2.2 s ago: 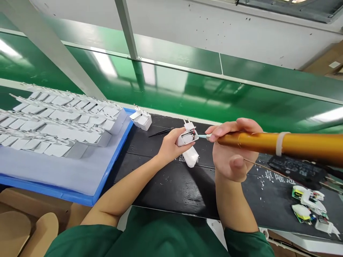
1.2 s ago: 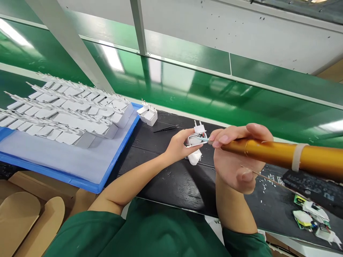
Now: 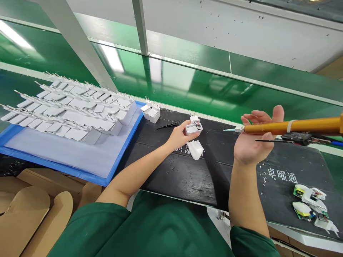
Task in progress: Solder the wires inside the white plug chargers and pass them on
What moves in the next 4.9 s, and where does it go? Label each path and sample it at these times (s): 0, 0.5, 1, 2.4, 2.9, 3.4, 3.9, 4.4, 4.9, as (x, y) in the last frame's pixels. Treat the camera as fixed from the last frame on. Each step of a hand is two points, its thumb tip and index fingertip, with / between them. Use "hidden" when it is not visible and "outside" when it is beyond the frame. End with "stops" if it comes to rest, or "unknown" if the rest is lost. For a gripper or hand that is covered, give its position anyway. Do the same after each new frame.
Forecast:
orange dispensing tool with blue tip: (287, 127) (294, 129) (300, 123) stops
white plug charger: (193, 127) (196, 131) (196, 133) (201, 145) (200, 143) (198, 137) stops
left hand: (199, 135)/(196, 125) (200, 139)/(199, 128) (200, 140)/(199, 130) (204, 154)/(204, 147) (205, 152)/(204, 143) (206, 141)/(202, 134) (206, 140)/(201, 134) (205, 142)/(201, 132) (205, 146)/(204, 132)
right hand: (271, 134)/(278, 109) (287, 140)/(288, 127) (254, 140)/(278, 130) (199, 150)/(198, 146) (205, 148)/(205, 145) (208, 141)/(205, 133) (203, 144)/(203, 133) (201, 144)/(201, 132) (200, 143)/(201, 136)

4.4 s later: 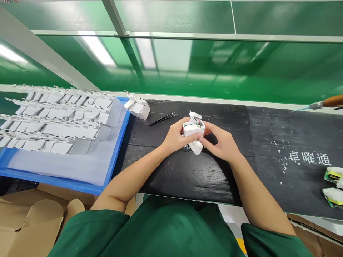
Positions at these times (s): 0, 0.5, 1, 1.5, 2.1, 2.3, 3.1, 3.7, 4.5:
white plug charger: (194, 128) (197, 129) (190, 131) (194, 130) (195, 133) (195, 133) (195, 133) (179, 117) (143, 107)
left hand: (203, 135)/(198, 123) (203, 140)/(201, 122) (192, 131)/(197, 114) (194, 130)/(198, 123) (197, 133)/(200, 127) (199, 136)/(203, 125) (194, 120)/(198, 120) (177, 106)/(176, 107) (154, 111)/(126, 88)
right hand: (199, 138)/(197, 123) (197, 137)/(198, 128) (191, 142)/(193, 132) (193, 139)/(195, 132) (194, 139)/(197, 131) (195, 138)/(198, 133) (206, 131)/(194, 131) (195, 136)/(190, 133) (195, 138)/(188, 132)

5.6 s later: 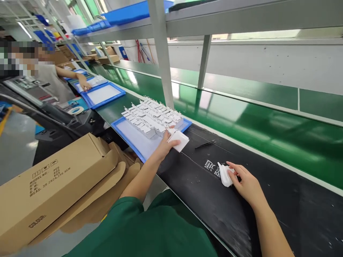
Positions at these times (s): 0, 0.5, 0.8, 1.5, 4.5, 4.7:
white plug charger: (180, 141) (158, 141) (159, 141) hidden hidden hidden
pair of white plug chargers: (173, 134) (153, 137) (154, 137) hidden hidden hidden
white plug charger: hidden hidden hidden hidden (337, 155) (330, 153)
blue tray with white liner: (103, 94) (103, 94) (103, 94) (103, 94) hidden (152, 123)
folded white tissue: (226, 175) (226, 174) (226, 174) (223, 167) (233, 170) (233, 170)
left hand: (180, 140)/(174, 126) (161, 145)/(155, 129) (162, 144)/(156, 128) (131, 113)/(126, 109) unknown
right hand: (229, 170)/(225, 163) (227, 169)/(224, 164) (227, 170)/(224, 164) (212, 162)/(214, 158) (316, 164)/(338, 163) (329, 149)/(338, 151)

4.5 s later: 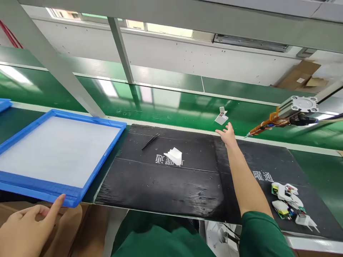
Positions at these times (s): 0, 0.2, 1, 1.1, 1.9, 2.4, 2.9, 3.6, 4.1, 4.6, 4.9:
orange dispensing tool with blue tip: (268, 124) (268, 124) (268, 124) (268, 124) (268, 124) (268, 124) (268, 124) (216, 131) (183, 129) (184, 134) (185, 135)
white plug charger: (221, 117) (219, 117) (198, 154) (196, 155) (188, 155) (181, 149) (166, 144) (168, 144) (171, 141) stops
blue tray with white liner: hidden (53, 150) (61, 148) (59, 149) (70, 148) stops
right hand: (216, 126)/(223, 121) (218, 115)/(222, 114) (194, 162)/(196, 151) (193, 163)/(193, 152) (187, 163)/(191, 149) (183, 160)/(190, 144) unknown

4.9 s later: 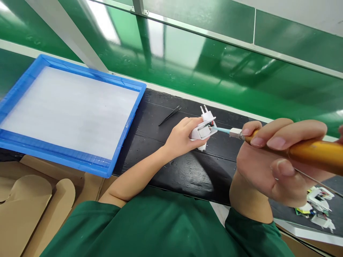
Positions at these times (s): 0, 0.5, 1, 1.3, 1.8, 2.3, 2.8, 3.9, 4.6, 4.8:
orange dispensing tool with blue tip: (300, 151) (291, 170) hidden (307, 191) outside (342, 111) outside hidden hidden hidden
white plug charger: (204, 129) (208, 132) (211, 142) (208, 133) (195, 127) (170, 147) (173, 147) (169, 152) (169, 153) (172, 154)
black tweezers: (169, 116) (169, 116) (169, 116) (169, 116) (169, 116) (169, 116) (169, 116) (169, 116) (200, 122) (213, 161)
left hand: (206, 137)/(209, 120) (206, 140)/(211, 126) (215, 150)/(222, 131) (209, 141)/(213, 126) (200, 134)/(198, 125) (176, 158)/(175, 139) (179, 148)/(179, 133) (174, 157)/(169, 153) (174, 159)/(170, 153) (177, 164)/(175, 154)
right hand: (267, 161)/(334, 137) (253, 185)/(316, 176) (269, 208)/(291, 224) unknown

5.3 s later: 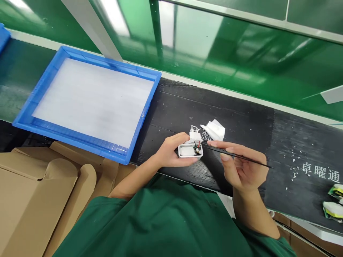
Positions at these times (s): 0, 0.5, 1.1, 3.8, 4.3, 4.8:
white plug charger: (191, 148) (191, 149) (191, 148) (177, 134) (177, 134) (122, 109)
black tweezers: (236, 155) (236, 151) (236, 151) (223, 149) stops
left hand: (199, 159)/(191, 149) (199, 160)/(191, 149) (199, 160)/(192, 149) (182, 133)/(182, 129) (179, 138)/(178, 129) (132, 110)/(113, 96)

